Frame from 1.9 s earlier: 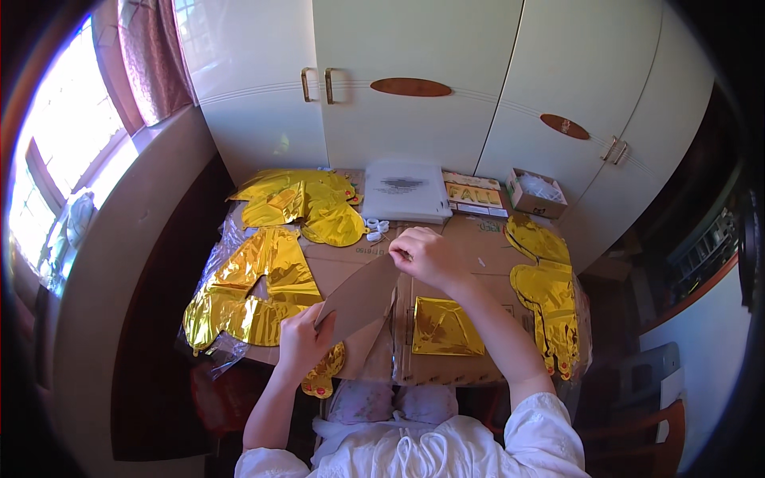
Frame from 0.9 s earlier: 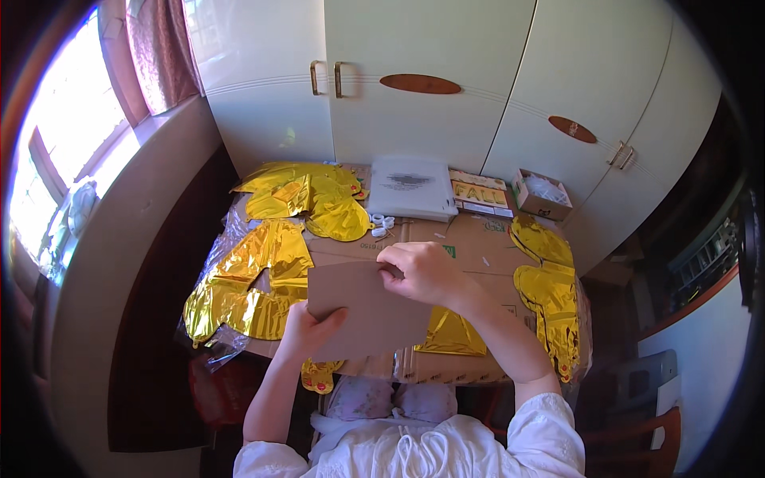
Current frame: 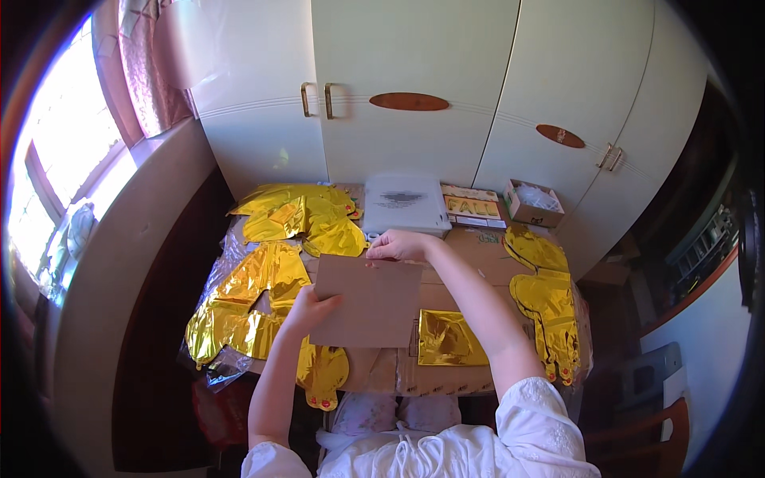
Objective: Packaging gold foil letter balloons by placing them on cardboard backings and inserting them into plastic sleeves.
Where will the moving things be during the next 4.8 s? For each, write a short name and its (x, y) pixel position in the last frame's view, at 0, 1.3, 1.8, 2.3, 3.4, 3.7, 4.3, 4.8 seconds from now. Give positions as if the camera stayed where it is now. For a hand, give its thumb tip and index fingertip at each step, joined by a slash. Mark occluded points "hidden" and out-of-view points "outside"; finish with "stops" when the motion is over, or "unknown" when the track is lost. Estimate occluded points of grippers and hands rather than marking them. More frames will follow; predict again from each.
cardboard backing card with hang slot: (367, 302) (389, 275) (428, 283) (366, 245) (405, 254) (432, 271) (453, 319) (453, 319)
printed FALL card: hidden (411, 262) (445, 290) (483, 201) (480, 212) stops
left hand: (340, 300)/(342, 294) (388, 308)/(388, 277) (388, 293)/(379, 277) (308, 282)/(316, 281) (337, 280)/(340, 269) (380, 281)/(381, 273) (385, 318)/(381, 314) (399, 356)/(398, 330)
right hand: (367, 260)/(364, 264) (412, 294)/(405, 279) (501, 278)/(489, 274) (517, 205)/(514, 203) (452, 333)/(459, 301) (440, 357)/(445, 322) stops

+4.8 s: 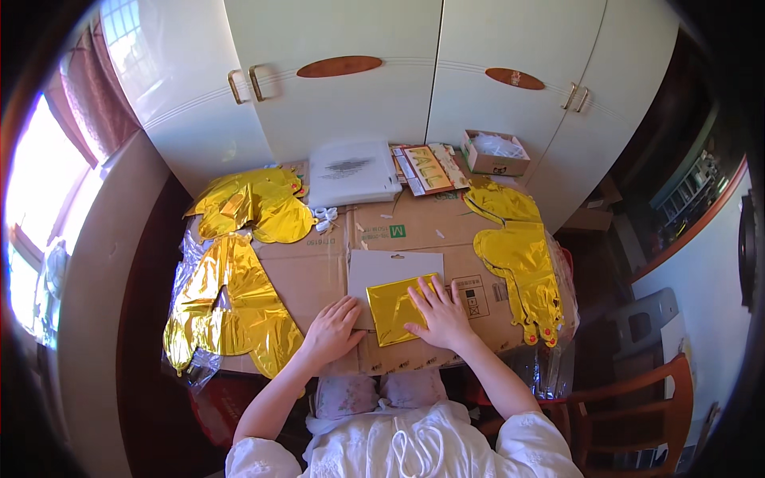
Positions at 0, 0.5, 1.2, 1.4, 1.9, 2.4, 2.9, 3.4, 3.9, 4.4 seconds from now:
left hand: (363, 332)/(358, 305) (369, 339)/(363, 314) (392, 301)/(388, 274) (390, 302)/(387, 274) (388, 306)/(382, 275) (385, 308)/(376, 276) (388, 304)/(376, 273) (389, 309)/(374, 276) stops
right hand: (406, 325)/(413, 287) (397, 314)/(409, 277) (407, 311)/(413, 278) (407, 313)/(414, 276) (407, 319)/(413, 279) (408, 322)/(413, 280) (409, 316)/(413, 277) (416, 310)/(413, 279) (439, 275)/(438, 248) (404, 321)/(409, 280)

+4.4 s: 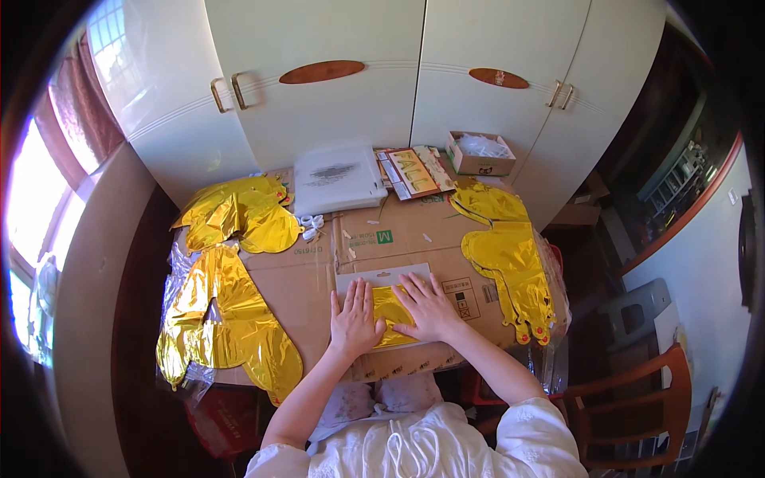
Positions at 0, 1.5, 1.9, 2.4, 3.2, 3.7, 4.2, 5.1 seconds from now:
cardboard backing card with hang slot: (386, 306) (386, 306) (393, 307) (379, 348) (393, 362) (406, 375) (404, 369) (386, 357)
folded gold foil balloon: (391, 315) (391, 315) (391, 315) (383, 355) (390, 367) (403, 381) (402, 374) (388, 363)
clear plastic sleeve: hidden (403, 236) (395, 238) (395, 238) (406, 275) (413, 282) stops
left hand: (381, 316)/(364, 283) (387, 292)/(395, 279) (374, 345)/(369, 324) (387, 398)/(394, 388) (384, 395)/(393, 392) (394, 407)/(402, 407) (392, 399)/(400, 398) (388, 390)/(396, 386)
right hand: (394, 326)/(397, 284) (472, 243)/(468, 238) (433, 289)/(429, 271) (438, 340)/(431, 321) (431, 306)/(431, 291) (431, 310)/(432, 298) (435, 314)/(435, 313) (427, 325)/(428, 323)

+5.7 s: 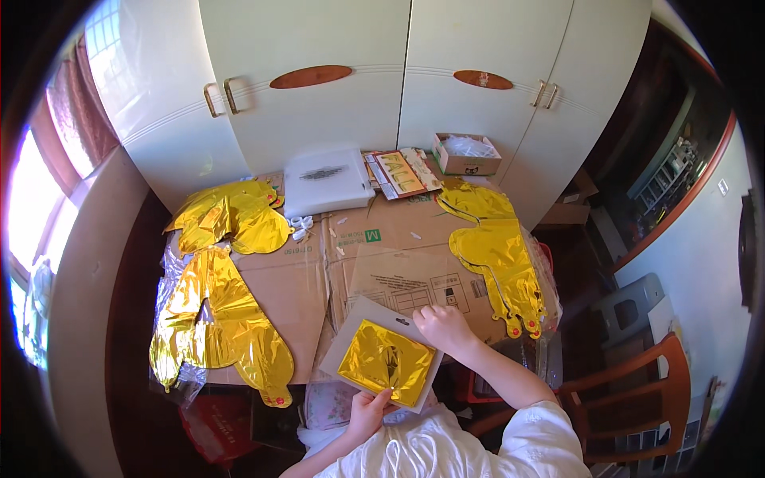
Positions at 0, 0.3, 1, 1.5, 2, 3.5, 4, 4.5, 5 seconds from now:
folded gold foil balloon: (386, 362) (382, 362) (380, 363) (381, 359) (377, 358) (382, 354) (388, 355) (394, 354) (400, 354)
clear plastic sleeve: (394, 287) (395, 283) (395, 284) (390, 282) (386, 277) (402, 281) (405, 281) (419, 274) (422, 272)
right hand: (423, 322)/(424, 321) (423, 322)/(423, 321) (420, 324)/(419, 320) (423, 322)/(423, 320) (420, 310)/(414, 293) (428, 327)/(429, 326) (400, 317)/(402, 315) (392, 305)/(394, 304) (380, 299)/(382, 297)

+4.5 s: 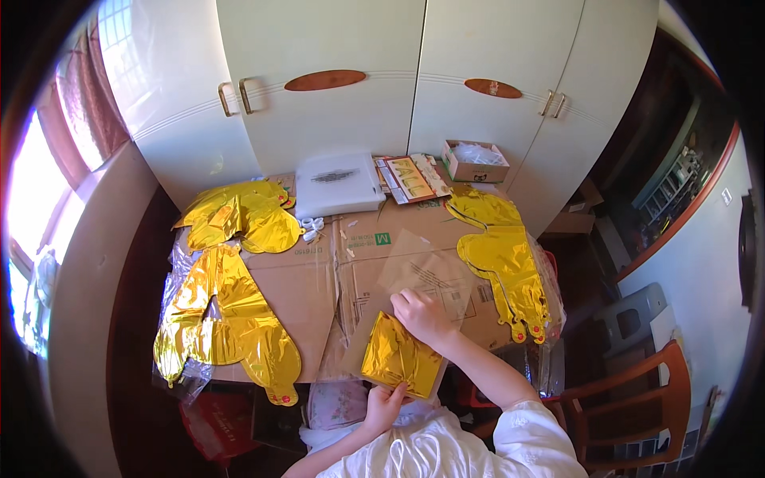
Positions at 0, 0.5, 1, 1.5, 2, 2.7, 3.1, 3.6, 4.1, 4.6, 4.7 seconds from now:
cardboard backing card with hang slot: (400, 349) (400, 348) (398, 348) (381, 337) (377, 335) (386, 341) (395, 335) stops
folded gold foil balloon: (400, 356) (406, 355) (394, 350) (376, 347) (373, 345) (385, 348) (392, 349) (392, 347) (392, 349) (390, 363) (389, 367)
clear plastic sleeve: (428, 277) (432, 279) (420, 268) (404, 260) (403, 260) (405, 278) stops
left hand: (402, 383)/(408, 380) (405, 384)/(408, 388) (396, 378)/(402, 377) (381, 375)/(385, 373) (380, 372)/(384, 369) (389, 376)/(394, 373) (395, 404)/(395, 380) (393, 377)/(405, 352) (374, 392)/(378, 361) (365, 393)/(367, 368) (363, 394)/(367, 371)
right hand: (401, 308)/(402, 306) (390, 301)/(391, 299) (386, 300)/(388, 290) (445, 314)/(426, 300) (425, 334)/(408, 324) (424, 331)/(414, 322) (426, 329)/(437, 302) (409, 311)/(403, 301) (409, 347)/(412, 313) (429, 397)/(402, 353) (430, 392)/(402, 357)

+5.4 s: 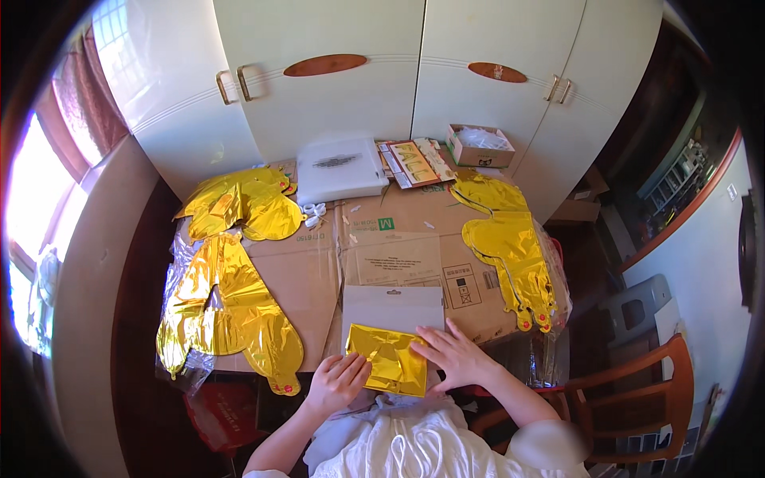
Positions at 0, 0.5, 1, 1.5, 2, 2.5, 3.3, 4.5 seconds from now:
cardboard backing card with hang slot: (393, 326) (393, 326) (406, 314) (404, 326) (426, 304) (437, 296) (438, 279) (419, 290)
folded gold foil balloon: (387, 360) (322, 305) (298, 282) stops
clear plastic sleeve: (396, 264) (396, 264) (396, 264) (396, 264) (426, 260) (428, 251) (445, 252) (414, 270)
left hand: (361, 375)/(366, 365) (298, 323)/(301, 311) (346, 361)/(344, 332) (408, 371)/(407, 339) (400, 351)/(411, 333) (417, 347)/(432, 323) (403, 334)/(409, 319) (413, 327)/(428, 300)
right hand: (431, 386)/(414, 343) (423, 361)/(422, 324) (406, 307)/(403, 276) (405, 333)/(404, 295) (444, 329)/(454, 299) (440, 341)/(418, 317) (420, 313)/(420, 295) (421, 311)/(417, 306)

